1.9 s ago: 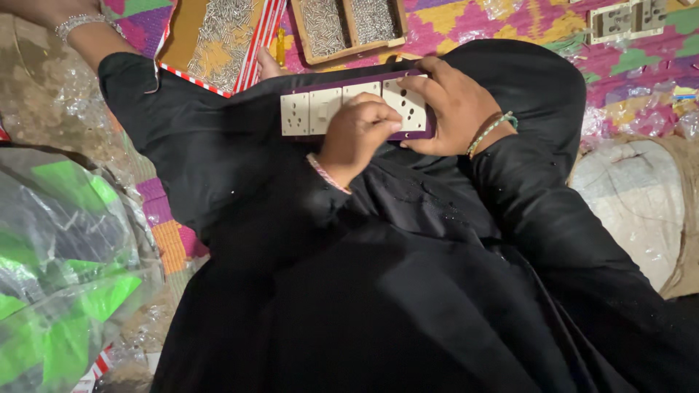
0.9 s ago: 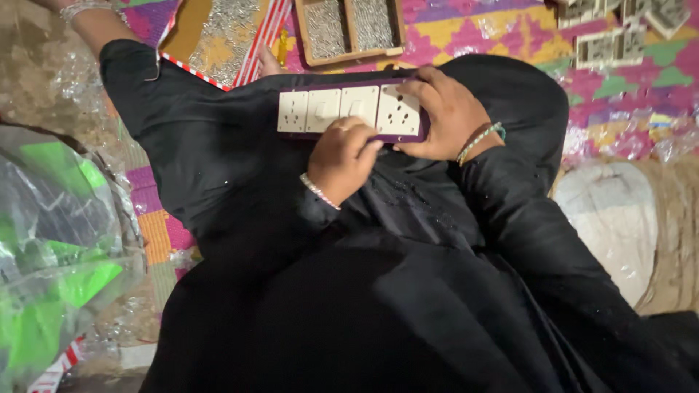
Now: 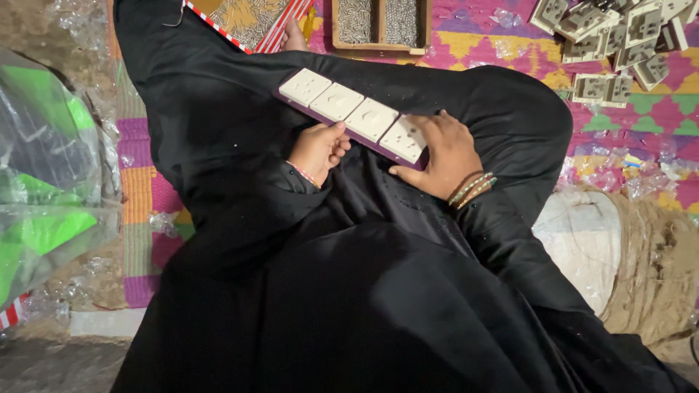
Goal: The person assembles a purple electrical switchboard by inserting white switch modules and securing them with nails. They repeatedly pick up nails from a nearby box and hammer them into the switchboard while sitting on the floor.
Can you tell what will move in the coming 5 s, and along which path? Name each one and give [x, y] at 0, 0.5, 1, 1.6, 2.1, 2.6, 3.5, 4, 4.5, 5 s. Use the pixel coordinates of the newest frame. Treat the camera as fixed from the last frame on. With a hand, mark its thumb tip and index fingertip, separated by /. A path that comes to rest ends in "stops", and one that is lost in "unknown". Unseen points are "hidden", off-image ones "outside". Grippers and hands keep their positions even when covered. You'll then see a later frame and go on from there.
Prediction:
purple switchboard with white switches and sockets: [353, 118] [353, 108] [362, 100] [366, 97] [367, 104] [371, 101] [377, 95] [375, 99] [382, 105] [389, 108]
left hand: [341, 123]/[342, 135] [346, 101]/[349, 116] [352, 101]/[354, 111] [384, 130]/[385, 123] [391, 136]/[392, 122] [376, 133]/[378, 115] [356, 137]/[355, 124] [357, 43]/[357, 31] [363, 33]/[362, 30] [390, 43]/[390, 41]
right hand: [396, 171]/[410, 119] [401, 160]/[393, 128] [416, 133]/[400, 116] [410, 149]/[396, 121] [414, 156]/[396, 120] [417, 153]/[400, 114] [426, 143]/[422, 109] [422, 145]/[420, 114] [414, 155]/[411, 118] [411, 153]/[413, 115]

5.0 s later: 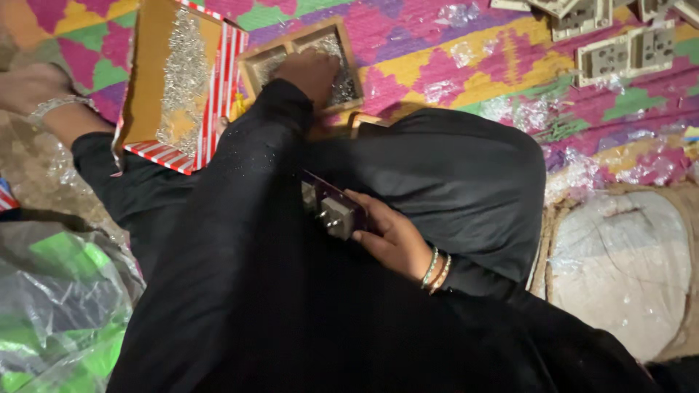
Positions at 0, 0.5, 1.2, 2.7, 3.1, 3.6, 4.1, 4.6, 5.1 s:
purple switchboard with white switches and sockets: [317, 196] [315, 195] [315, 195] [303, 194] [284, 191] stops
left hand: [327, 77]/[328, 71] [322, 71]/[324, 68] [325, 78]/[323, 78] [294, 121]/[287, 121] [328, 209]/[323, 205] [331, 196]/[333, 194] [338, 198]/[333, 194] [339, 213]/[334, 208] [331, 214]/[336, 203]
right hand: [354, 237]/[346, 192] [356, 231]/[345, 189] [353, 229]/[342, 188] [354, 219]/[351, 189] [358, 208]/[358, 183] stops

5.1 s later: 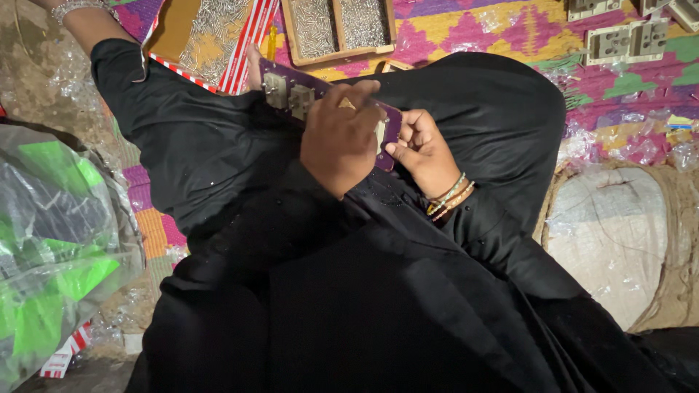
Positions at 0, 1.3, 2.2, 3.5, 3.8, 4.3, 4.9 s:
purple switchboard with white switches and sockets: [329, 111] [329, 113] [330, 112] [355, 111] [349, 110] [330, 107] [316, 106]
left hand: [375, 133]/[383, 121] [381, 133]/[388, 123] [377, 134]/[390, 124] [368, 45]/[365, 45] [359, 22]/[360, 22] [325, 89]/[321, 82] [348, 157]/[345, 157]
right hand: [389, 149]/[393, 124] [389, 147]/[394, 120] [391, 145]/[396, 118] [391, 152]/[393, 107] [393, 153]/[392, 111] [392, 144]/[392, 102] [393, 141]/[392, 103]

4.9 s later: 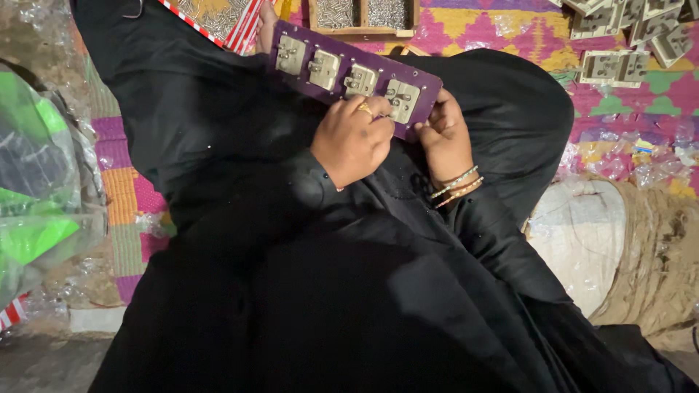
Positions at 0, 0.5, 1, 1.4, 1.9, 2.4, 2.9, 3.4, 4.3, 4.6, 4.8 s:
purple switchboard with white switches and sockets: [353, 80] [352, 81] [354, 82] [355, 83] [355, 81] [355, 83] [349, 87] [361, 88] [361, 86] [367, 86] [368, 87]
left hand: [387, 135]/[385, 133] [393, 137]/[392, 134] [401, 138]/[399, 134] [403, 138]/[399, 137] [399, 147]/[398, 143] [401, 141]/[399, 137] [395, 141]/[399, 137] [416, 145]/[417, 142] [397, 157]/[421, 140] stops
right hand: [417, 127]/[424, 89] [414, 128]/[422, 90] [413, 127]/[420, 88] [413, 129]/[419, 86] [414, 127]/[420, 86] [412, 128]/[419, 88] [405, 129]/[410, 91] stops

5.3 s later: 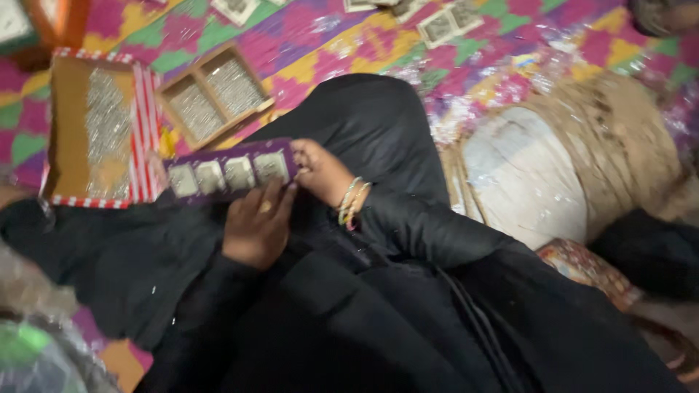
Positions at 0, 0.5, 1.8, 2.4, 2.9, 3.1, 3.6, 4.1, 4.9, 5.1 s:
purple switchboard with white switches and sockets: [229, 172] [227, 184] [228, 190] [229, 191] [232, 191] [228, 192] [225, 192] [226, 183] [227, 185] [226, 188]
left hand: [280, 213]/[290, 187] [286, 203]/[258, 176] [263, 205]/[232, 181] [263, 210]/[234, 186] [265, 212]/[238, 186] [264, 215]/[239, 185] [174, 158]/[165, 152] [127, 158]/[117, 137] [117, 153]/[121, 150] [139, 145]/[141, 141]
right hand: [292, 178]/[279, 150] [300, 183]/[284, 153] [302, 186]/[283, 159] [297, 198]/[277, 163] [290, 197]/[270, 174] [285, 199]/[263, 172] [289, 198]/[263, 175] [286, 196]/[262, 174] [289, 195]/[271, 177] [289, 197]/[268, 179]

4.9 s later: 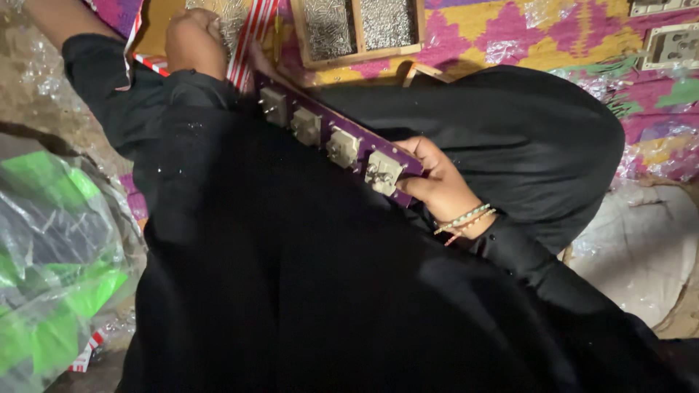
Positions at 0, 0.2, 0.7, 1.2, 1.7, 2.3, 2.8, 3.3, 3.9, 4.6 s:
purple switchboard with white switches and sockets: [335, 141] [334, 147] [324, 168] [323, 173] [322, 173] [324, 169] [344, 154] [360, 157] [366, 158] [338, 146]
left hand: [211, 21]/[215, 17] [247, 38]/[251, 33] [364, 155]/[364, 152] [357, 175]/[359, 179] [350, 176]/[356, 181] [337, 165]/[343, 163] [343, 54]/[340, 51] [399, 25]/[399, 25] outside [363, 157]/[361, 155]
right hand: [401, 186]/[389, 154] [400, 190]/[386, 158] [401, 210]/[382, 188] [402, 217]/[378, 194] [401, 216]/[380, 193] [403, 210]/[368, 179] [409, 196]/[379, 151] [405, 196]/[378, 151] [406, 193]/[378, 153] [407, 184]/[382, 145]

